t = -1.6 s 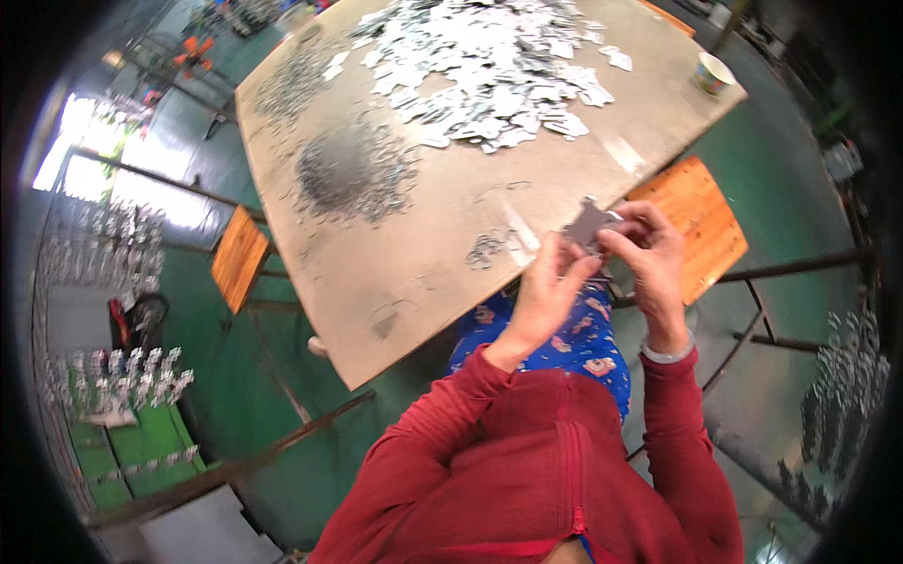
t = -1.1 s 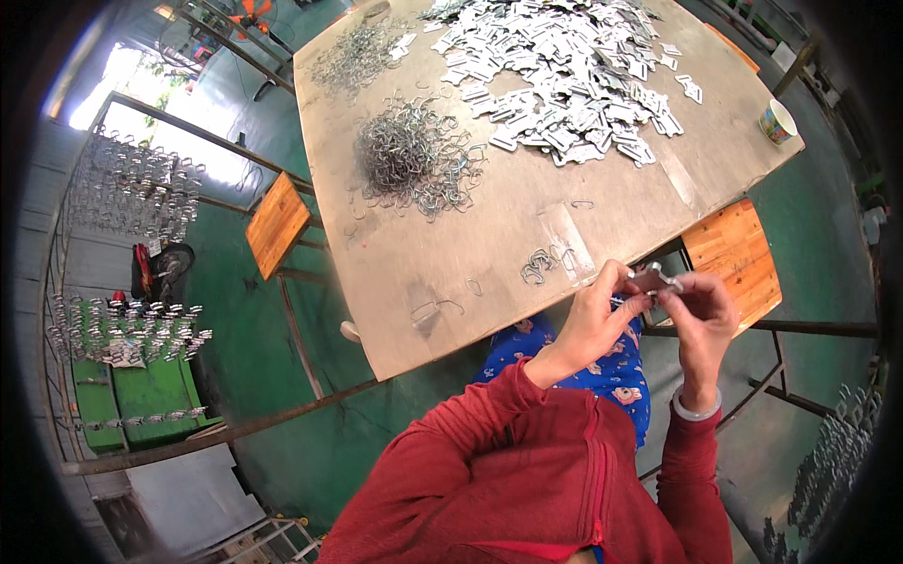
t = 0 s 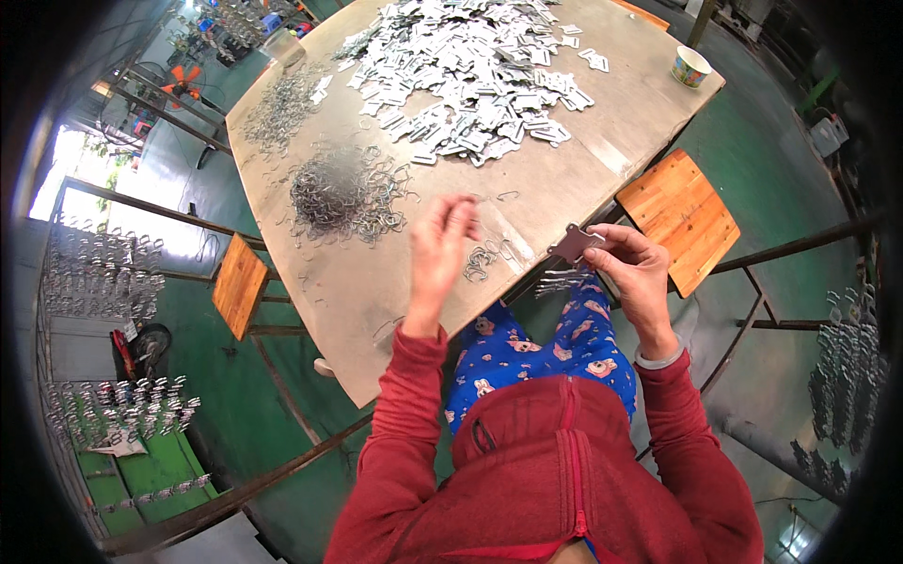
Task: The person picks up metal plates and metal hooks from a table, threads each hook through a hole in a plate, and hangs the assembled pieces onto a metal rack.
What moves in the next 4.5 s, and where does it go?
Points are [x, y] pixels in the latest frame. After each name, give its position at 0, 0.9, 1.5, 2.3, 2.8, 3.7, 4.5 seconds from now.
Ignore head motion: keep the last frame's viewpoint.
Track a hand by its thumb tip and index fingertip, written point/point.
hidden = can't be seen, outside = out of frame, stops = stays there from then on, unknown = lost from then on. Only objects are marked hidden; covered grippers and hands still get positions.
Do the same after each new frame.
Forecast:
chain of hooked metal plates: [573, 247] [609, 229] [717, 233] hidden [837, 466] hidden hidden
left hand: [466, 205]/[474, 201] [630, 228]/[630, 215] [721, 262]/[732, 247] [565, 255]/[570, 253] [557, 255]/[560, 251] [626, 276]/[630, 274] [411, 194]/[413, 191]
right hand: [591, 253]/[592, 231] [628, 249]/[643, 226] unknown

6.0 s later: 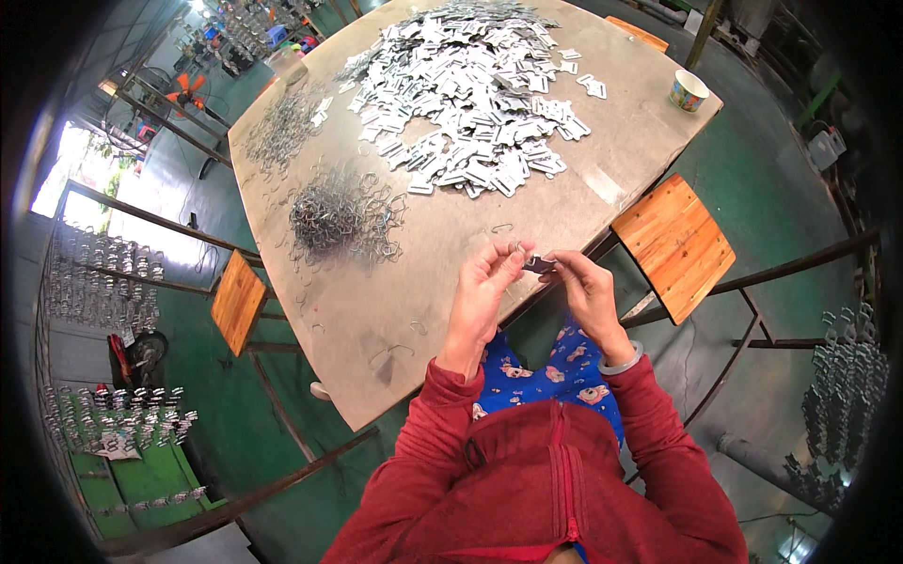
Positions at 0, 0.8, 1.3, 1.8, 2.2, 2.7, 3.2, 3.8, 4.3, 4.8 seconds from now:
chain of hooked metal plates: [539, 265] [543, 287] [550, 273] [546, 289] [538, 273] [548, 291] [565, 310] [577, 300] [575, 299] [561, 317]
metal plate: hidden hidden [544, 203] [534, 235] [543, 249] [551, 264] [581, 276] [597, 277] [593, 271] [570, 292]
left hand: [519, 253]/[524, 250] [529, 284]/[535, 279] [533, 269]/[536, 265] [542, 271]/[545, 271] [457, 233]/[454, 227] [408, 220]/[406, 217] [433, 304]/[437, 301] [395, 312]/[394, 306] [378, 254]/[376, 252] [491, 277]/[496, 273]
right hand: [559, 267]/[549, 256] [555, 169]/[545, 140] [556, 199]/[560, 179] [552, 240]/[555, 219] [562, 255]/[568, 237] [570, 269]/[577, 251] [600, 284]/[607, 261] [616, 285]/[627, 265] [613, 281]/[623, 261] [589, 301]/[596, 283]

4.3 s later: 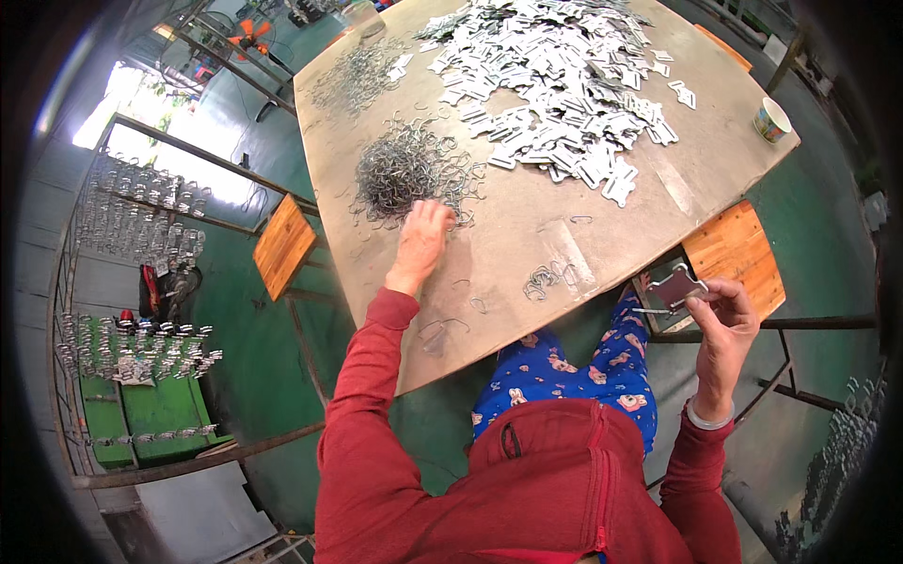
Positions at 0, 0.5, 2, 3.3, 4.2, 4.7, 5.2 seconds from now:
chain of hooked metal plates: [653, 312] [634, 326] [641, 322] [636, 310] [627, 333] [629, 326] [649, 322]
metal plate: [676, 288] [648, 303] hidden hidden hidden hidden hidden
metal plate: hidden hidden [620, 180] [657, 283] [638, 305] [636, 306] hidden
left hand: [452, 220]/[450, 217] [577, 270]/[581, 267] [633, 319]/[634, 311] [493, 230]/[489, 220] [602, 270]/[601, 261] [638, 293]/[635, 285] [642, 329]/[640, 322]
right hand: [692, 303]/[706, 285] [664, 317]/[674, 300] [614, 181]/[626, 170] [669, 282]/[680, 272] [651, 308]/[659, 300] [647, 316]/[654, 310] [636, 201]/[637, 175]

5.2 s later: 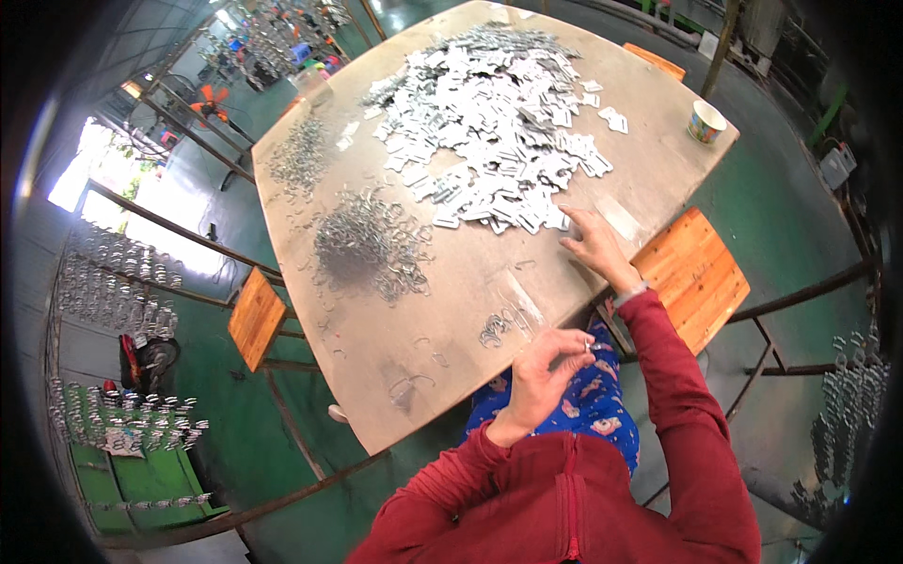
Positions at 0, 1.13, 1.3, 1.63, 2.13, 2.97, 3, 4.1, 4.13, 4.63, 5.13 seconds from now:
chain of hooked metal plates: [593, 348] [582, 343] [566, 351] [557, 351] [563, 368] [571, 363] [570, 364] [570, 365] [570, 363] [570, 357] [582, 368]
metal plate: [559, 219] [581, 304] [581, 321] [571, 330] [574, 336] [591, 344] [588, 345] [588, 345] [589, 345] [593, 340] [591, 348]
left hand: [587, 356]/[582, 350] [586, 346]/[581, 338] [567, 347]/[557, 324] [428, 285]/[422, 288] [492, 297]/[493, 291] [427, 319]/[423, 315] [417, 321]/[412, 318] [406, 297]/[400, 292] [406, 289]/[400, 285] [407, 279]/[401, 277] [540, 330]/[545, 325]
right hand: [571, 235]/[567, 210] [603, 291]/[599, 277] [603, 311]/[599, 301] [599, 318]/[593, 312] [599, 325]/[593, 314] [615, 335]/[608, 331] [614, 335]/[607, 331] [616, 333]/[610, 328] [616, 332]/[610, 327] [619, 331]/[611, 328] [613, 340]/[606, 335]

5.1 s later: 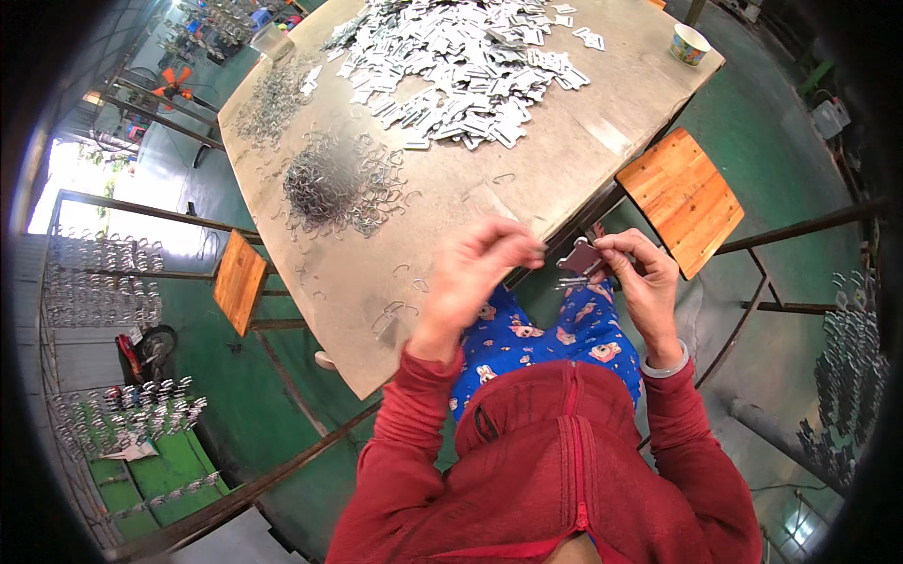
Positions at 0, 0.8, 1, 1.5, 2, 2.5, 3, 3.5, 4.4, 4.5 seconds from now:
chain of hooked metal plates: [573, 282] [579, 258] [577, 265] [559, 262] [557, 252] [533, 275] [544, 265] [553, 275] stops
metal plate: hidden hidden hidden [521, 151] [549, 201] [550, 253] [550, 241] [560, 248] [564, 252] [566, 253]
left hand: [522, 239]/[527, 235] [569, 265]/[571, 255] [564, 270]/[563, 264] [553, 266]/[552, 260] [558, 252]/[560, 244] [547, 278]/[532, 242] [415, 197]/[413, 194] [541, 232]/[542, 226] [548, 232]/[551, 229] [549, 231]/[551, 229]
right hand: [605, 250]/[597, 245] [605, 247]/[601, 226] [534, 163]/[535, 144] [535, 153]/[531, 135] [572, 206]/[572, 187] [570, 261]/[576, 242] [572, 247]/[575, 232] [580, 257]/[586, 243] [584, 263]/[590, 248] [583, 263]/[591, 249]

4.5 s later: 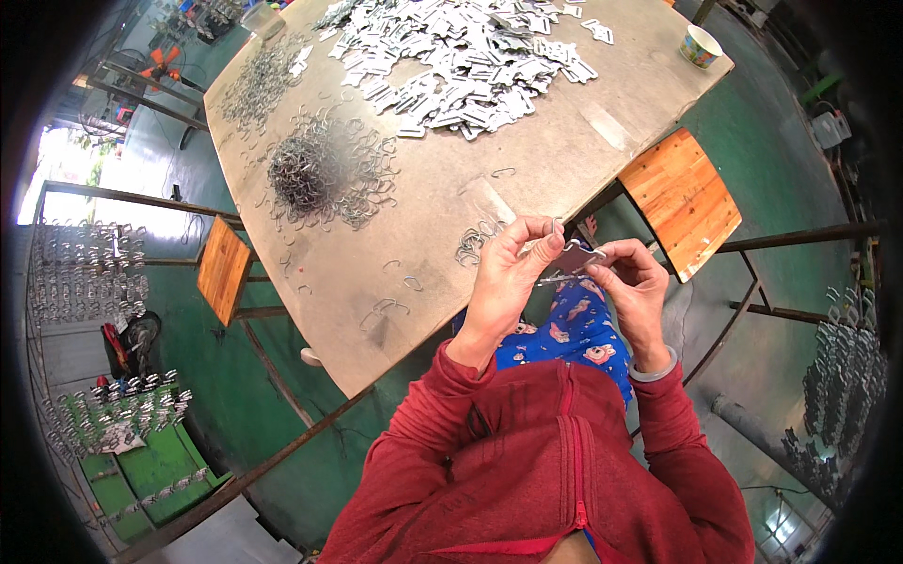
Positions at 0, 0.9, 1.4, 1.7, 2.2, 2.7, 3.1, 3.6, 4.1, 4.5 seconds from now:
chain of hooked metal plates: [559, 279] [596, 274] [573, 260] [567, 267] [550, 278] [565, 277] [560, 290] [547, 277] [553, 261] [570, 285]
metal plate: hidden [523, 104] [567, 182] [569, 212] [589, 243] [592, 245] [602, 244] [592, 243] [597, 233] [601, 249]
left hand: [558, 235]/[560, 233] [588, 286]/[584, 275] [567, 254]/[567, 244] [568, 261]/[569, 252] [446, 217]/[441, 200] [370, 184]/[369, 182] [355, 248]/[360, 237] [371, 282]/[367, 277] [372, 197]/[369, 193] [377, 177]/[374, 171]
right hand: [589, 268]/[598, 255] [538, 114]/[515, 95] [585, 174]/[578, 165] [586, 203]/[581, 190] [610, 245]/[610, 228] [614, 245]/[610, 229] [623, 245]/[622, 223] [613, 245]/[613, 230] [618, 235]/[618, 220] [622, 248]/[621, 235]

